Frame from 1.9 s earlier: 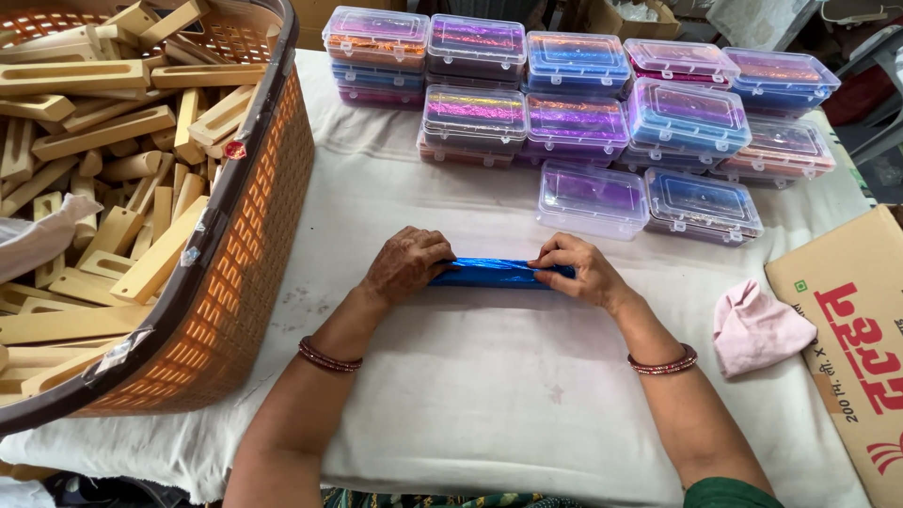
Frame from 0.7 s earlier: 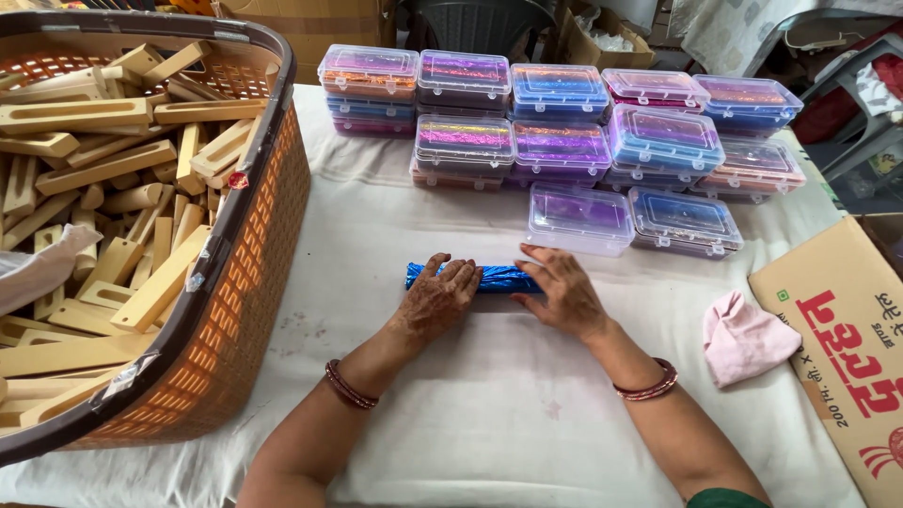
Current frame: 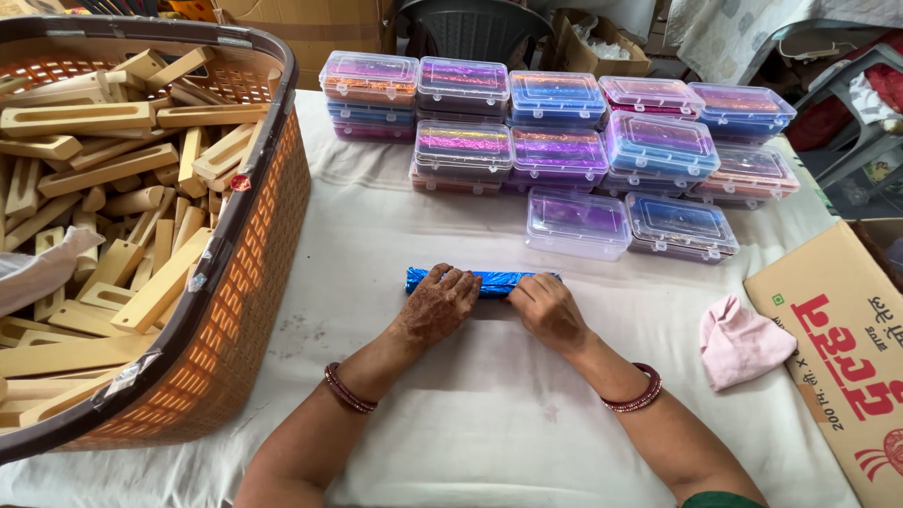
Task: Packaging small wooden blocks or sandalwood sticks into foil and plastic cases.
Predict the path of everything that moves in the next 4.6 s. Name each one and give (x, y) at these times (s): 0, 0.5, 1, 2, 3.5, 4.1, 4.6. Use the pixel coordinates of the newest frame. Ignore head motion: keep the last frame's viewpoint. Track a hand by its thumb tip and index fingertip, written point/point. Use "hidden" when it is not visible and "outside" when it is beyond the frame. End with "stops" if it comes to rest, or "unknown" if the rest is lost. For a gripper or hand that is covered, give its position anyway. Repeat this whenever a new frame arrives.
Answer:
blue foil-wrapped packet: (487, 284) (488, 278) (594, 196) (584, 231) (501, 309) (502, 295) (491, 293)
clear plastic case with purple packet: (578, 226) (578, 226) (578, 226) (556, 266) (562, 260) stops
left hand: (465, 297)/(475, 275) (462, 291)/(475, 277) (536, 246)/(557, 223) (522, 265)/(516, 240) (453, 292)/(464, 298) (447, 265)/(443, 286) (454, 260)/(455, 276)
right hand: (514, 294)/(512, 292) (510, 286)/(499, 273) (645, 230)/(642, 205) (615, 252)/(611, 231) (526, 322)/(516, 305) (515, 311)/(512, 302) (507, 315)/(503, 303)

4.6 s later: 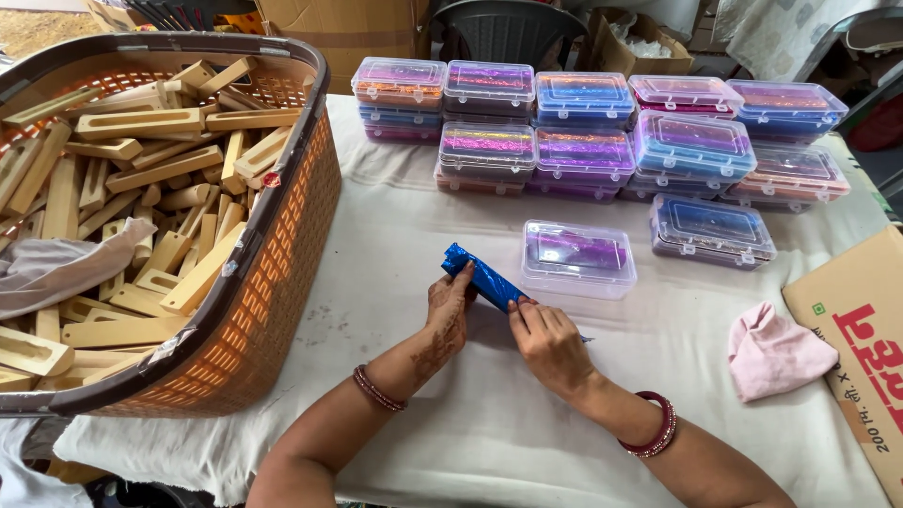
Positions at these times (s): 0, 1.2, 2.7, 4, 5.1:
blue foil-wrapped packet: (505, 294) (504, 304) (514, 308) (510, 304) (523, 303)
left hand: (471, 261)/(472, 277) (465, 274)/(470, 258) (467, 280)/(473, 272) (508, 330)/(507, 286) (514, 314)/(494, 291)
right hand: (519, 315)/(516, 303) (515, 323)/(514, 311) (516, 325)/(514, 313) (531, 327)/(521, 318) (571, 307)/(547, 298)

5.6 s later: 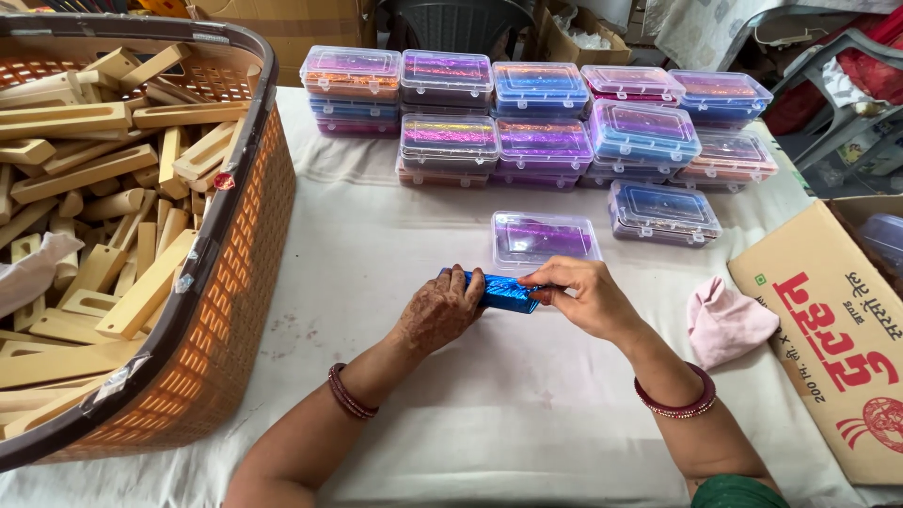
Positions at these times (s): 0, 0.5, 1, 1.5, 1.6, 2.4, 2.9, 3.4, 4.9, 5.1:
blue foil-wrapped packet: (497, 292) (494, 299) (493, 291) (500, 291) (516, 294) (565, 283) (562, 233) (558, 238) (560, 243) (557, 246)
clear plastic case with purple packet: (545, 244) (545, 244) (545, 244) (545, 244) (545, 244) (554, 240) (556, 234) stops
left hand: (486, 305)/(472, 271) (479, 307)/(473, 272) (475, 303)/(469, 272) (474, 295)/(481, 265) (481, 295)/(491, 269) (532, 284)/(535, 273) (530, 234)/(542, 218) (528, 243)/(536, 229) (526, 259)/(544, 251) (518, 265)/(540, 254)
right hand: (539, 292)/(522, 281) (538, 296)/(530, 292) (515, 323)/(511, 288) (530, 302)/(520, 284) (544, 304)/(536, 283) (590, 301)/(585, 271) (586, 248)/(584, 224) (578, 252)/(580, 228) (586, 256)/(581, 232) (575, 257)/(579, 232)

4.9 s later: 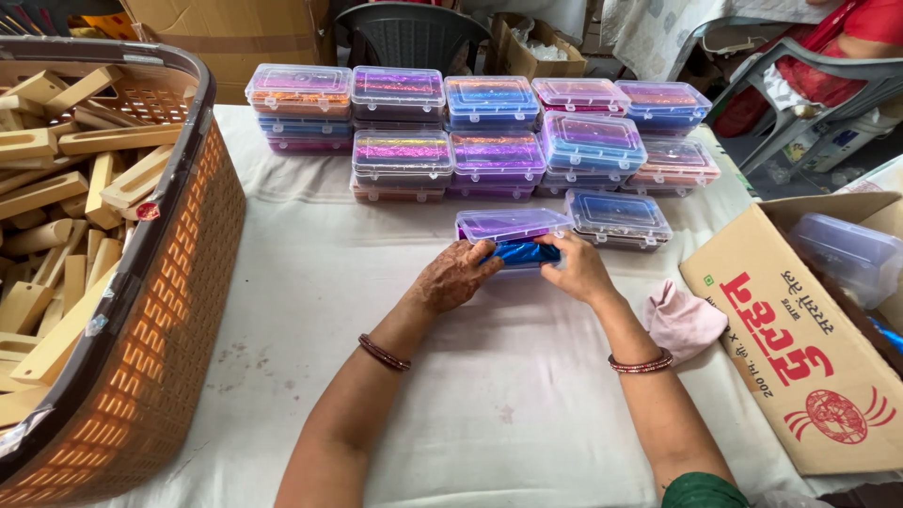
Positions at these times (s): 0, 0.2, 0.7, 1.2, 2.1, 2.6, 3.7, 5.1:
blue foil-wrapped packet: (516, 253) (514, 255) (505, 253) (500, 256) (502, 251) (503, 240) stops
clear plastic case with purple packet: (514, 241) (513, 241) (512, 237) (506, 240) (506, 237) (509, 227) stops
left hand: (483, 270)/(500, 260) (476, 275)/(497, 264) (486, 293)/(493, 261) (480, 259)/(480, 245) (490, 250)/(478, 229) (489, 245)/(480, 228) (488, 251)/(479, 224) (485, 263)/(477, 239)
right hand: (543, 264)/(537, 240) (532, 266)/(535, 241) (528, 264)/(526, 245) (529, 258)/(519, 245) (529, 259)/(520, 239) (526, 246)/(521, 228) (499, 268)/(497, 246) (494, 267)/(506, 249)

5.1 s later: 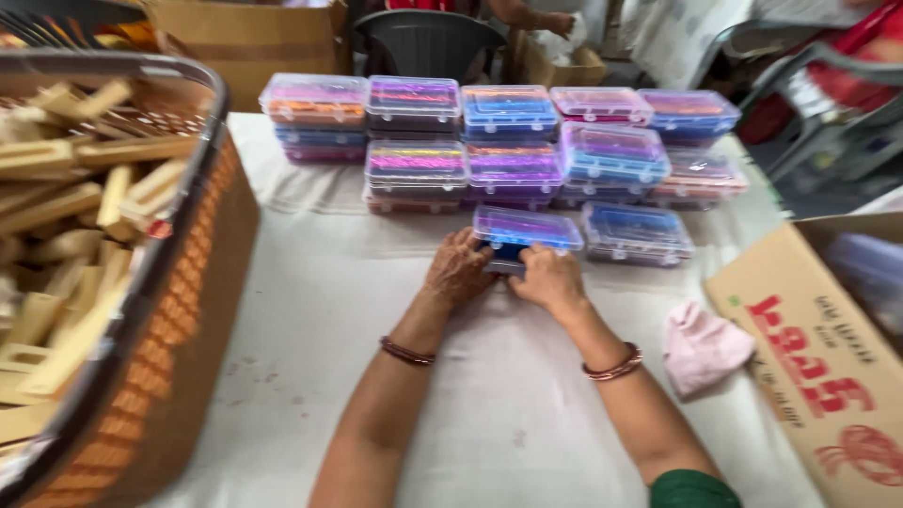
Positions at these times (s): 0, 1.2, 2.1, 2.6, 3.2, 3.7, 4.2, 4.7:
blue foil-wrapped packet: (516, 250) (528, 226) stops
left hand: (502, 276)/(493, 252) (509, 258)/(505, 258) (1, 223)/outside (82, 297)/(90, 272) (63, 321)/(76, 283) (58, 337)/(79, 310) (17, 347)/(44, 317) (21, 338)/(61, 261)
right hand: (511, 280)/(524, 261) (528, 254)/(524, 248) (531, 263)/(538, 260) (551, 258)/(558, 255) (546, 257)/(553, 256) (548, 261)/(551, 254) (531, 260)/(540, 259) (578, 296)/(582, 292)

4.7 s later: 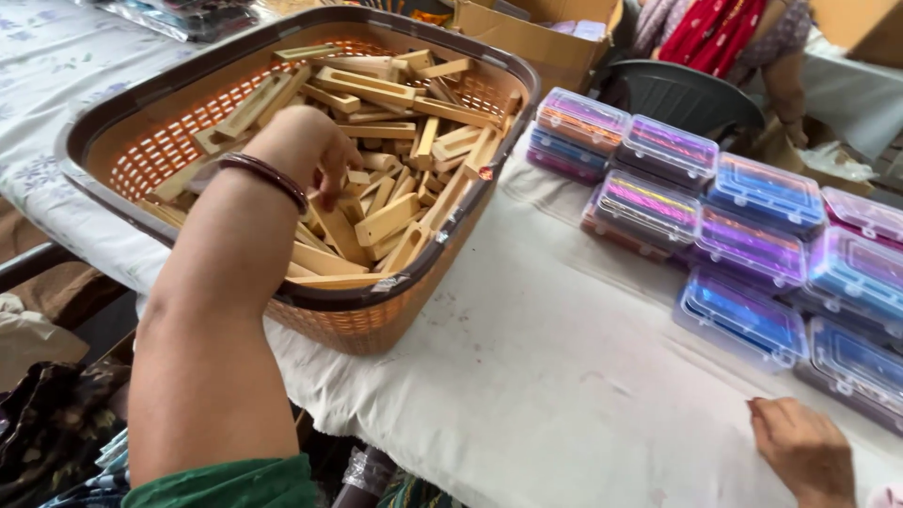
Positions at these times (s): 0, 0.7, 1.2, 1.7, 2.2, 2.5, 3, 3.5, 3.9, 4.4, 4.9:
pink cloth: hidden outside outside (733, 394) (697, 365) (720, 380) (740, 383) (689, 363) (727, 387) (673, 387) (723, 355)
slotted wooden block: (333, 226) (529, 288) (658, 330) (659, 348) (655, 354) (663, 360) (647, 367) (673, 365) (665, 369) (676, 366) (657, 364)
slotted wooden block: hidden hidden (673, 380) (665, 380) (652, 379) (662, 384) (645, 392) (676, 386) (666, 389) (689, 386) (658, 382)
right hand: (751, 410)/(759, 409) (853, 467)/outside (860, 469)/(885, 474) (696, 366)/(702, 359) (663, 362)/(673, 332) (694, 361)/(703, 344) (654, 368)/(659, 333) (666, 369)/(669, 350) (689, 368)/(690, 369) (641, 385)/(636, 381) (695, 364)/(696, 357)

